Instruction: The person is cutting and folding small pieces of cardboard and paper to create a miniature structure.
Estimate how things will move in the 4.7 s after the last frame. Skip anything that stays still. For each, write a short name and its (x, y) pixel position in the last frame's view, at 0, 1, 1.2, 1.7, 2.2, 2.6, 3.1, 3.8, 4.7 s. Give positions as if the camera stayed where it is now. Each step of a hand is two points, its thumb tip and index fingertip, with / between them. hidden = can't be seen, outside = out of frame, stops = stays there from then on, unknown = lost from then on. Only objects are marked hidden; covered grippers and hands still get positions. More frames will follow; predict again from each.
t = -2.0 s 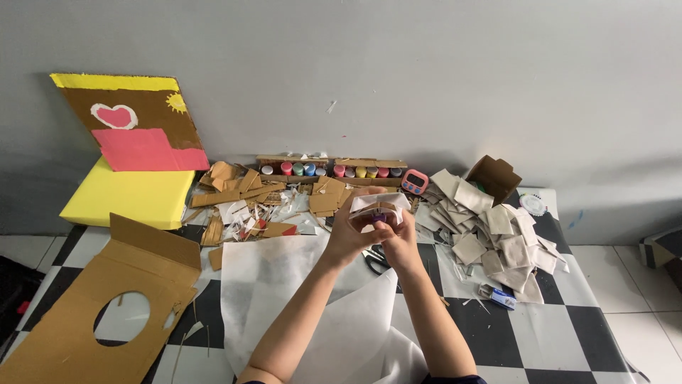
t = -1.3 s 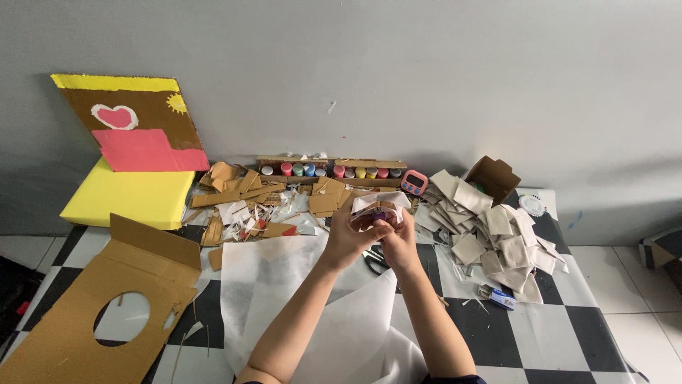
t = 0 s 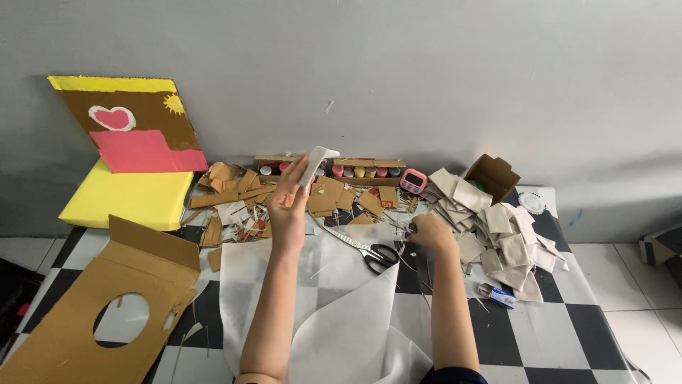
white fabric-wrapped cardboard square: (315, 165) (326, 179) (322, 178) (323, 187) (330, 189) (337, 197) stops
purple stapler: (412, 228) (430, 249) (430, 249) (430, 249) hidden hidden hidden hidden hidden
black-handled scissors: (362, 249) (358, 248) (359, 250) (356, 243) (379, 227) (377, 231) (387, 230) (388, 227) (399, 227)
left hand: (308, 182)/(304, 158) (326, 187)/(302, 168) (321, 186)/(307, 168) (320, 189)/(311, 174) (325, 192)/(320, 176) (334, 198)/(331, 183) (342, 201)/(339, 188) (342, 200)/(338, 189) (333, 201)/(332, 188)
right hand: (410, 239)/(415, 229) (373, 269)/(374, 250) (380, 267)/(383, 247) (381, 253)/(381, 244) (405, 260)/(397, 245) (412, 270)/(401, 248) (407, 254)/(408, 250) (402, 250)/(407, 249) (419, 255)/(405, 244)

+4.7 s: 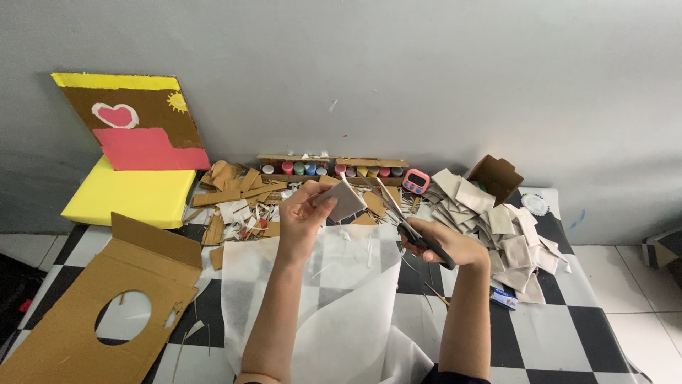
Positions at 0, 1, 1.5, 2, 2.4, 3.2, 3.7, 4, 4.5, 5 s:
white fabric-wrapped cardboard square: (343, 201) (350, 203) (350, 204) (349, 203) (346, 199) (344, 197) (345, 197) (357, 197) (374, 211) (376, 233)
black-handled scissors: (406, 224) (388, 225) (386, 224) (386, 223) (385, 219) (382, 216) (383, 214) (420, 193) (433, 193) (407, 208)
left hand: (336, 201)/(335, 188) (349, 203)/(346, 187) (350, 203)/(349, 188) (346, 202)/(344, 185) (342, 200)/(340, 186) (341, 200)/(338, 185) (344, 198)/(339, 185) (352, 199)/(344, 185) (373, 220)/(366, 186) (366, 232)/(372, 217)
right hand: (421, 255)/(408, 244) (405, 257)/(388, 245) (407, 255)/(386, 246) (404, 250)/(387, 246) (399, 248)/(387, 248) (392, 242)/(390, 248) (386, 242)/(395, 247) (383, 223)/(392, 215) (386, 213)/(402, 206) (379, 228)/(390, 219)

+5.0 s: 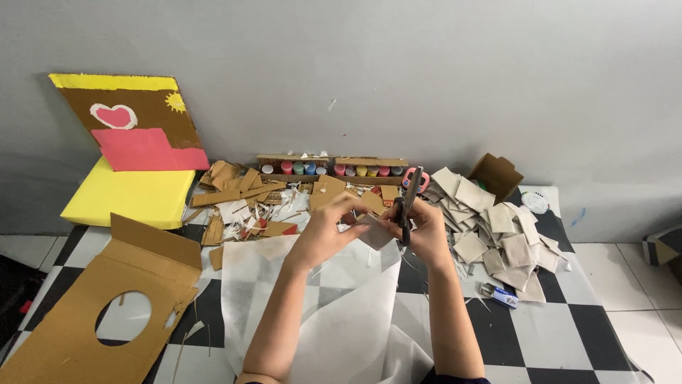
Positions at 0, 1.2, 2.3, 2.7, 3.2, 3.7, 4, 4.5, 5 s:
white fabric-wrapped cardboard square: (376, 231) (348, 200) (363, 209) (362, 209) (362, 209) (361, 206) (361, 208) (360, 206) (365, 210)
black-handled scissors: (407, 206) (495, 177) (401, 223) (401, 224) (401, 223) (398, 221) (398, 221) (393, 215) (433, 190)
left hand: (366, 231)/(371, 215) (350, 199)/(348, 188) (364, 208)/(364, 197) (365, 209)/(365, 198) (365, 209)/(365, 198) (364, 207)/(362, 197) (363, 207)/(362, 197) (361, 204)/(359, 195) (367, 211)/(366, 199)
right hand: (379, 226)/(390, 217) (460, 199)/(459, 191) (403, 259)/(407, 234) (402, 258)/(408, 236) (401, 257)/(406, 236) (398, 252)/(406, 238) (398, 251)/(408, 240) (394, 243)/(407, 240) (393, 222)/(408, 215)

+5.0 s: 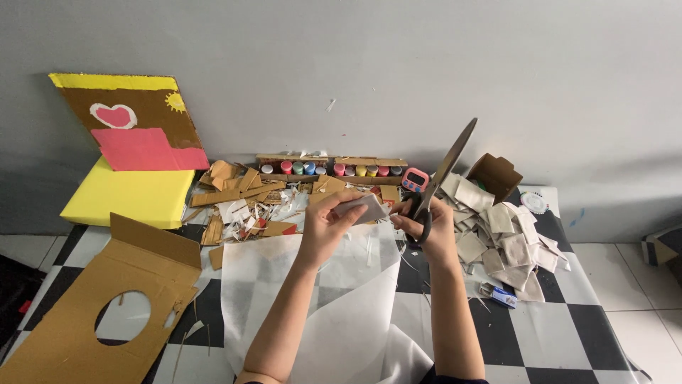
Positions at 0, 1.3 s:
white fabric-wrapped cardboard square: (363, 209) (341, 196)
black-handled scissors: (432, 190) (408, 213)
left hand: (366, 211)/(365, 198) (351, 205)/(343, 185)
right hand: (392, 221)/(406, 214) (411, 252)/(407, 235)

